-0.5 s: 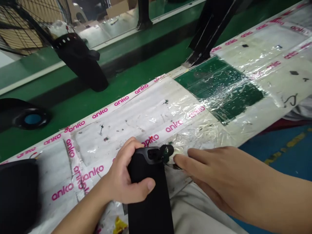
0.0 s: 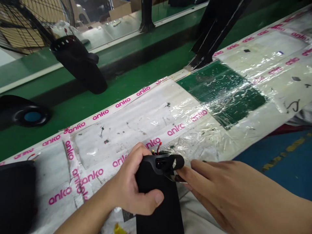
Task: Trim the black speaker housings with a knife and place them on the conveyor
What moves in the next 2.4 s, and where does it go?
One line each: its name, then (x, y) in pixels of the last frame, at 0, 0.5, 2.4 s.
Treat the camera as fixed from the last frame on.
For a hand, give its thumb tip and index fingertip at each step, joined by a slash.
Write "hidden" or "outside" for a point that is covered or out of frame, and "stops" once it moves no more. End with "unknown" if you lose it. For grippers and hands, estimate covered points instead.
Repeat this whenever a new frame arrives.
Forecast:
black speaker housing with strap: (158, 194) (175, 192) (171, 188)
trimming knife: (177, 177) (185, 173) hidden
left hand: (163, 192)/(155, 167) (164, 182)/(155, 161) (170, 193)/(159, 163)
right hand: (206, 188)/(178, 178) (217, 192)/(182, 170) unknown

